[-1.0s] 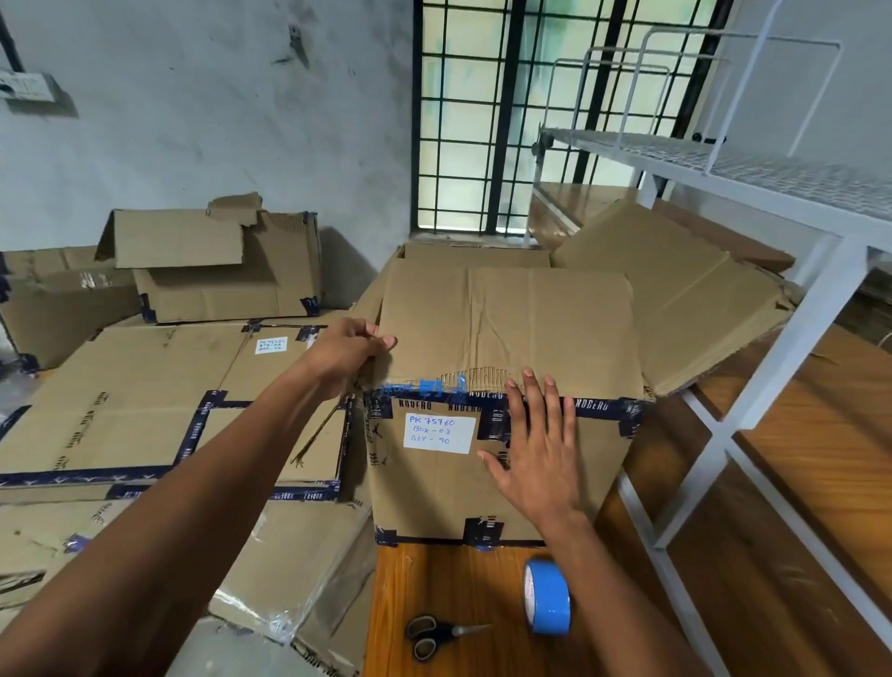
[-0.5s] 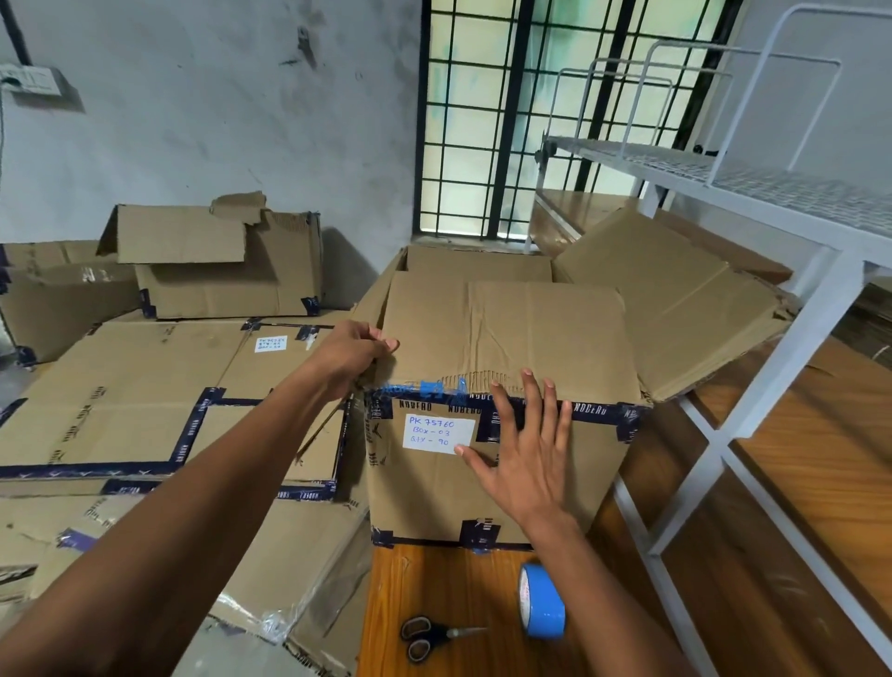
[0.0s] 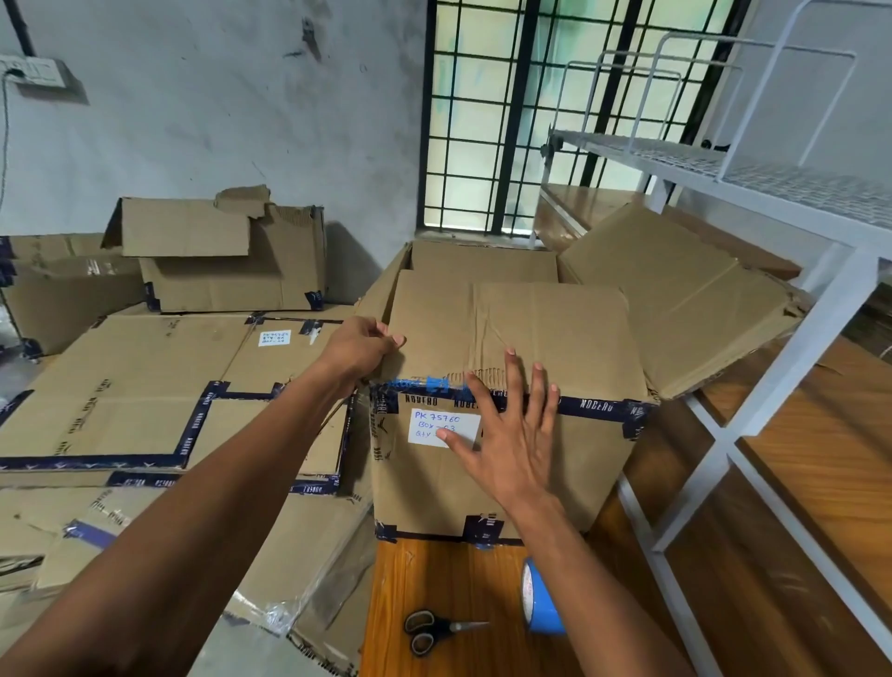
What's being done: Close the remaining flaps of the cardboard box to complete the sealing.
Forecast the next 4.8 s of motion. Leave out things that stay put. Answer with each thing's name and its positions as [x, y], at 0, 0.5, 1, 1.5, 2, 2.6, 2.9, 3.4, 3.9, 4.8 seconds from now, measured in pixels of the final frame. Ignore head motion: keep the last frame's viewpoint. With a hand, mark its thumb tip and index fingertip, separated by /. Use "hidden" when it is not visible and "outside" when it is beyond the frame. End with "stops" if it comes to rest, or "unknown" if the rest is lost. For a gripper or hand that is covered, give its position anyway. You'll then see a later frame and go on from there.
cardboard box with dark tape and white label: [505, 395] [504, 394] [507, 394] [511, 394] [506, 396] [498, 399] [500, 397] [502, 400] [500, 397] [523, 380]
left hand: [400, 334]/[393, 341] [397, 341]/[390, 348] [400, 329]/[393, 337] [398, 324]/[392, 330] [400, 356]/[401, 360] [354, 388]/[370, 401] [383, 380]/[340, 360] [401, 402]/[399, 354] [396, 404]/[393, 358] [432, 388]/[428, 354]
right hand: [443, 429]/[475, 370] [440, 446]/[497, 371] [447, 455]/[501, 379] [454, 463]/[504, 385] [464, 436]/[500, 389] [621, 394]/[672, 403] [620, 398]/[675, 393] [616, 399]/[679, 389] [593, 400]/[625, 383] [598, 390]/[635, 373]

